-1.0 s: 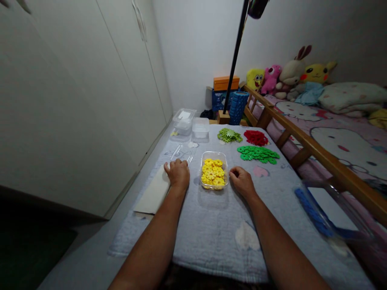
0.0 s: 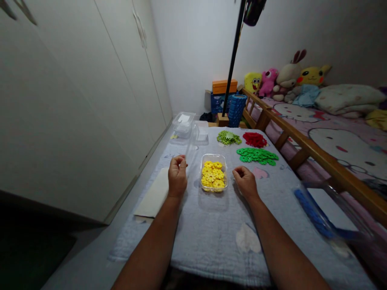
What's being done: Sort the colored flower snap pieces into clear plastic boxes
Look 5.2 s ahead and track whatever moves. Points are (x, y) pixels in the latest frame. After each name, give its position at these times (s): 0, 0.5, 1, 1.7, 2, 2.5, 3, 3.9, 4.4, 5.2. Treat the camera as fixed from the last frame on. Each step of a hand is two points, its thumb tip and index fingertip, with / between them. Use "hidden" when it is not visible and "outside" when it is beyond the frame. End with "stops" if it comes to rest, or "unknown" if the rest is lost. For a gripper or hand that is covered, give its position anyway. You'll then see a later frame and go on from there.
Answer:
plain clear plastic lid: (190, 145) (198, 144) (214, 158) (215, 169) stops
left hand: (184, 160)/(184, 162) (182, 158)/(182, 162) (199, 166)/(196, 169) (207, 176)/(198, 184) (204, 176)/(194, 185) (206, 179)/(198, 185) (206, 179)/(198, 187) (208, 181)/(198, 187) (208, 182)/(198, 187) (209, 184)/(201, 191)
right hand: (233, 171)/(234, 174) (233, 170)/(234, 173) (223, 173)/(225, 175) (228, 177)/(233, 183) (225, 179)/(233, 186) (223, 181)/(223, 170) (223, 182)/(223, 170) (220, 181)/(225, 169) stops

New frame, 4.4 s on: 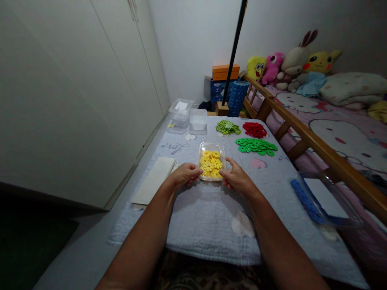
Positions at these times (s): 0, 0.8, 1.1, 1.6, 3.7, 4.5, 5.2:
clear box of yellow flower pieces: (212, 164) (211, 164) (212, 164) (211, 164) (213, 162) (205, 161) (202, 160)
plain clear plastic lid: (212, 160) (211, 161) (212, 161) (211, 161) (213, 160) (205, 158) (202, 158)
pile of green flower pieces: (256, 147) (256, 147) (256, 147) (256, 147) (256, 147) (252, 145) (233, 151)
left hand: (206, 172)/(195, 176) (207, 173)/(199, 180) (207, 174)/(198, 180) (207, 174)/(197, 180) (209, 166)/(203, 171) (194, 155)/(189, 162) (191, 155)/(187, 160)
right hand: (218, 171)/(223, 159) (217, 170)/(223, 158) (217, 174)/(223, 159) (217, 175)/(223, 158) (211, 170)/(218, 153) (255, 139)/(264, 139) (232, 155)/(233, 150)

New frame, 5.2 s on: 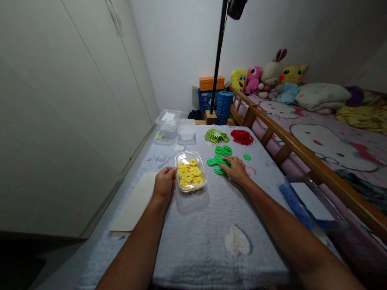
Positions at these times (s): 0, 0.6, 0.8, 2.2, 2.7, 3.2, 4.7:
clear box of yellow flower pieces: (190, 173) (191, 173) (190, 174) (194, 169) (253, 157) hidden (276, 165)
plain clear plastic lid: (190, 170) (191, 170) (190, 170) (194, 167) (254, 153) hidden (278, 162)
pile of green flower pieces: (222, 160) (221, 168) (220, 172) stops
left hand: (179, 168)/(175, 174) (181, 166)/(175, 173) (181, 167)/(176, 173) (183, 168)/(181, 172) (187, 172)/(184, 171) (188, 173)/(185, 172) (189, 174)/(186, 172)
right hand: (221, 164)/(223, 159) (213, 158)/(214, 154) (214, 165)/(213, 160) (208, 164)/(205, 155) (263, 152)/(260, 148) unknown

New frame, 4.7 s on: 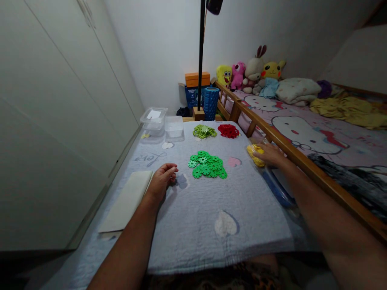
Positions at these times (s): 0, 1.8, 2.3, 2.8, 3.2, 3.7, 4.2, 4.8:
clear lid with white label: (154, 114) (154, 114) (153, 113) (154, 122) (156, 138) (164, 141) (166, 152) (167, 154)
right hand: (251, 153)/(256, 147) (209, 162)/(210, 158) stops

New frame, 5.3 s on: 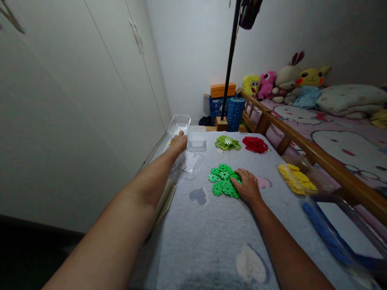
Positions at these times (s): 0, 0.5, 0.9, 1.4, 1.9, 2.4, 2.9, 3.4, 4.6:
pile of green flower pieces: (226, 180) (226, 180) (228, 181) (236, 186) (235, 191) stops
clear plastic box: (180, 126) (180, 136) (194, 176) (201, 181) (205, 177) (206, 178) stops
left hand: (185, 144)/(187, 141) (186, 148)/(190, 151) (198, 198)/(201, 201) (208, 208)/(209, 211) (211, 206)/(218, 206) (185, 171)/(189, 166) (186, 180)/(188, 178) (188, 175)/(191, 174) (196, 181)/(194, 174)
right hand: (232, 178)/(233, 173) (233, 177)/(233, 172) (211, 179)/(212, 167) (218, 187)/(216, 180) (238, 178)/(237, 171) (238, 179)/(238, 174) (239, 181)/(237, 176) (239, 181)/(237, 178) (224, 183)/(217, 183)

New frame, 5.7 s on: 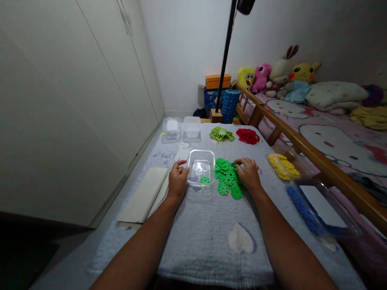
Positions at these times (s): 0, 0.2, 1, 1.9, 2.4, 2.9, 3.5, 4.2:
green flower piece: (236, 165) (228, 167) (209, 179) stops
green flower piece: hidden hidden (236, 169) (217, 173) (211, 180) (208, 180) stops
green flower piece: hidden hidden hidden hidden hidden hidden (228, 179) (209, 174)
right hand: (236, 165)/(232, 163) (227, 165)/(223, 166) (234, 169)/(230, 166) (215, 173)/(214, 176) (213, 177)/(210, 179) (223, 172)/(217, 168) (225, 184)/(223, 180) (213, 174)/(213, 177)

